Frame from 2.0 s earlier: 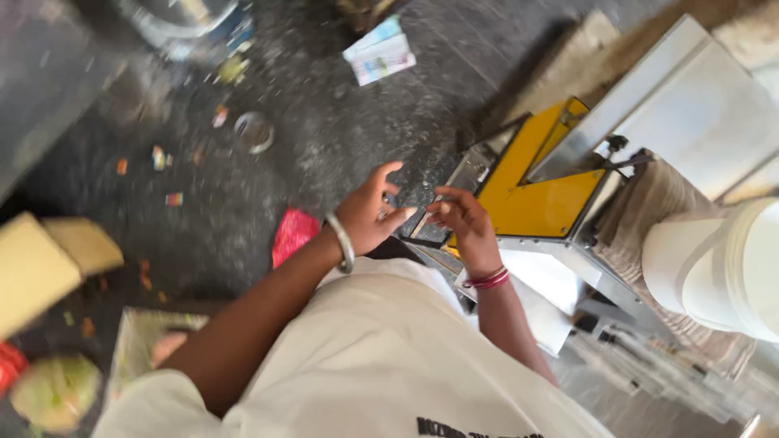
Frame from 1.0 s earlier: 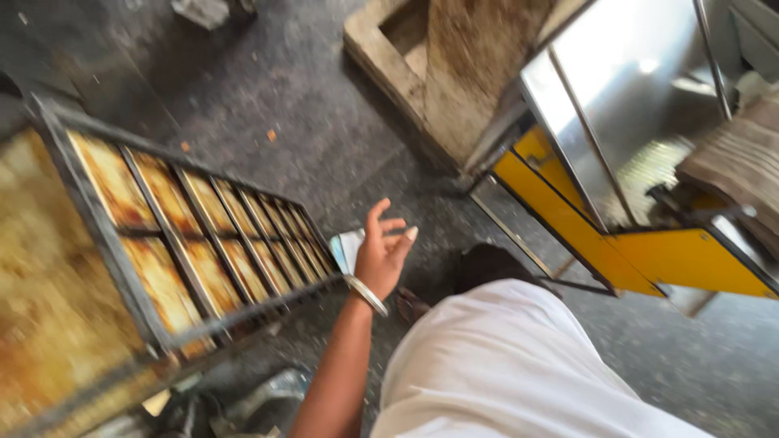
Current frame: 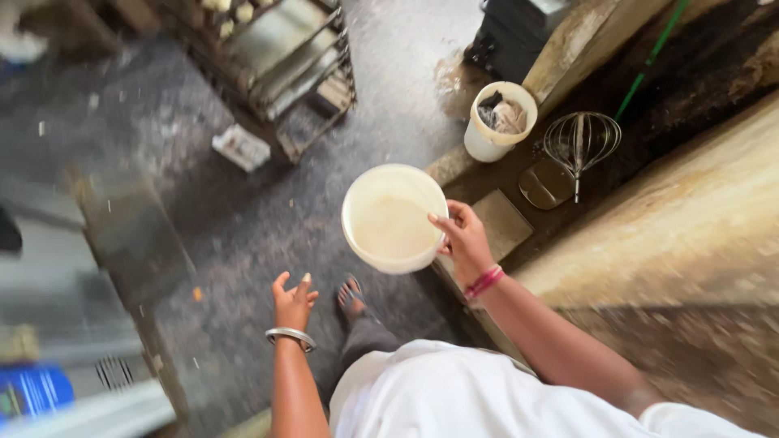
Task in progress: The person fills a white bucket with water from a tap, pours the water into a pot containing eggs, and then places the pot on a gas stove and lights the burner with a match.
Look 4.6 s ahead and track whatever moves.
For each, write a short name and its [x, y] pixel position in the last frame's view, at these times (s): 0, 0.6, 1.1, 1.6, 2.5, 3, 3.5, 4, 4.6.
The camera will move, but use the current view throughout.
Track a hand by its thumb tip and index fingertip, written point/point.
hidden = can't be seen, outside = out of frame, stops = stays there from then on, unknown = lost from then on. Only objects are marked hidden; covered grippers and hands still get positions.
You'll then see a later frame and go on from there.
white plastic bucket: [394, 219] [494, 130] [559, 18] [558, 26] outside outside outside [713, 61] [734, 62]
white plastic tap: hidden hidden hidden hidden hidden hidden outside outside [764, 19]
left hand: [309, 278]/[291, 275] [368, 96]/[368, 91] [404, 3]/[406, 6] outside outside outside outside outside [747, 25]/[743, 18]
right hand: [436, 218]/[441, 207] [503, 125]/[506, 134] [556, 3]/[554, 13] outside/[549, 5] outside outside outside [714, 45]/[704, 50] [739, 54]/[732, 65]

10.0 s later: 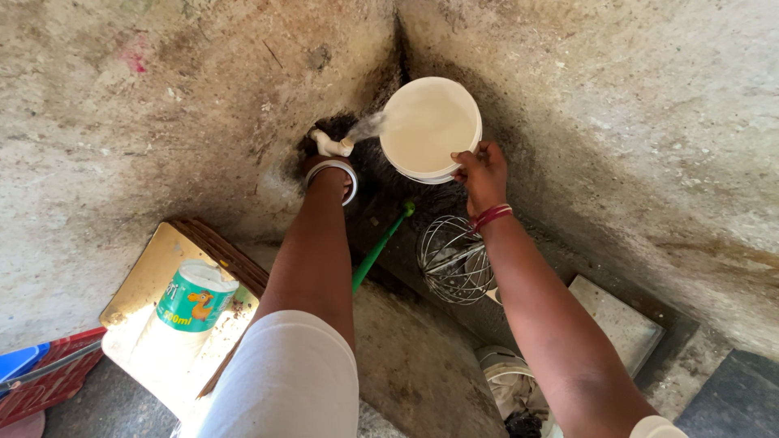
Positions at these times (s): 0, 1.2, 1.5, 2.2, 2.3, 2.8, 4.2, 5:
white plastic bucket: [431, 129] [427, 145] [425, 145] [421, 145] [421, 145] [418, 151] [410, 157] [483, 253]
right hand: [457, 153]/[467, 149] [452, 164]/[463, 162] [453, 165]/[464, 162] [446, 167]/[459, 165] [445, 167]/[458, 164] [442, 172]/[455, 168] [430, 183]/[443, 180] [516, 285]/[527, 276]

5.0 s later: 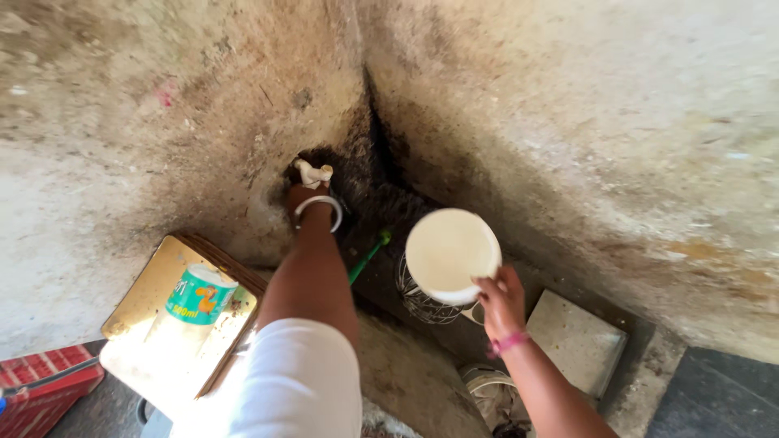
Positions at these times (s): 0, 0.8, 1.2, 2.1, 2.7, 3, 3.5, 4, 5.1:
white plastic bucket: [453, 255] outside outside outside outside outside outside outside outside
white plastic tap: [313, 174] [321, 206] [321, 206] hidden hidden hidden hidden hidden hidden
left hand: [327, 196]/[317, 210] outside outside outside outside outside outside outside outside
right hand: [482, 281]/[492, 273] outside outside outside outside outside outside outside outside

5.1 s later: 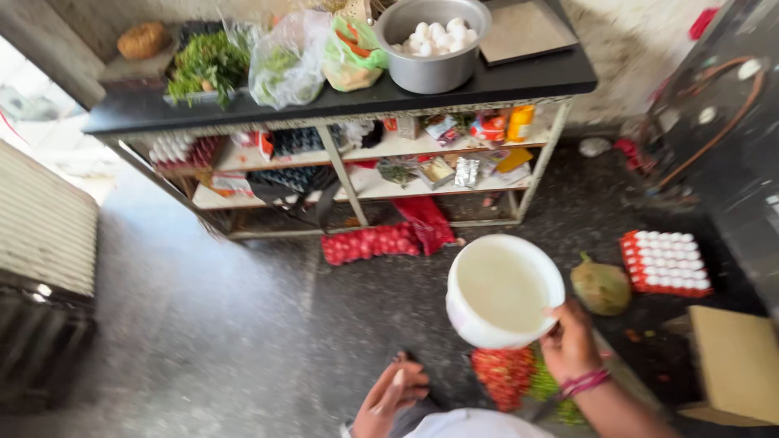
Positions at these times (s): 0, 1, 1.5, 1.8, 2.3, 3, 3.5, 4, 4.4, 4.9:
white plastic bucket: [504, 292] [524, 15] outside outside outside outside [469, 95] [454, 218] [498, 391] outside
left hand: [397, 373]/[415, 370] [398, 32]/[400, 39] [419, 13]/[415, 8] [421, 11]/[417, 8] [422, 12]/[418, 10] [422, 14]/[419, 10] [422, 22]/[424, 12] [429, 139]/[433, 136] [449, 328]/[457, 327] outside
right hand: [550, 313]/[548, 302] [548, 14]/[553, 13] outside outside outside outside [479, 105]/[479, 114] [446, 243]/[442, 252] outside outside

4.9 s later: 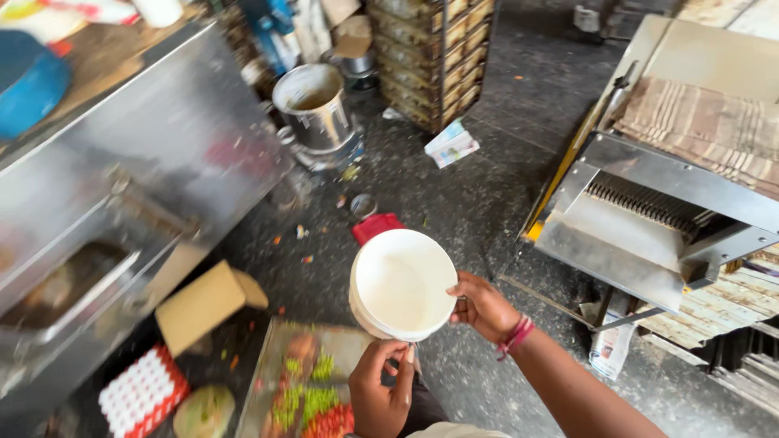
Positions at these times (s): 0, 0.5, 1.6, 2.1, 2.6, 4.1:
white plastic bucket: [403, 286] [462, 141] outside outside outside outside
left hand: [408, 350]/[405, 344] [420, 140]/[417, 137] outside outside outside outside
right hand: [453, 288]/[440, 282] [499, 159]/[494, 161] outside outside outside outside

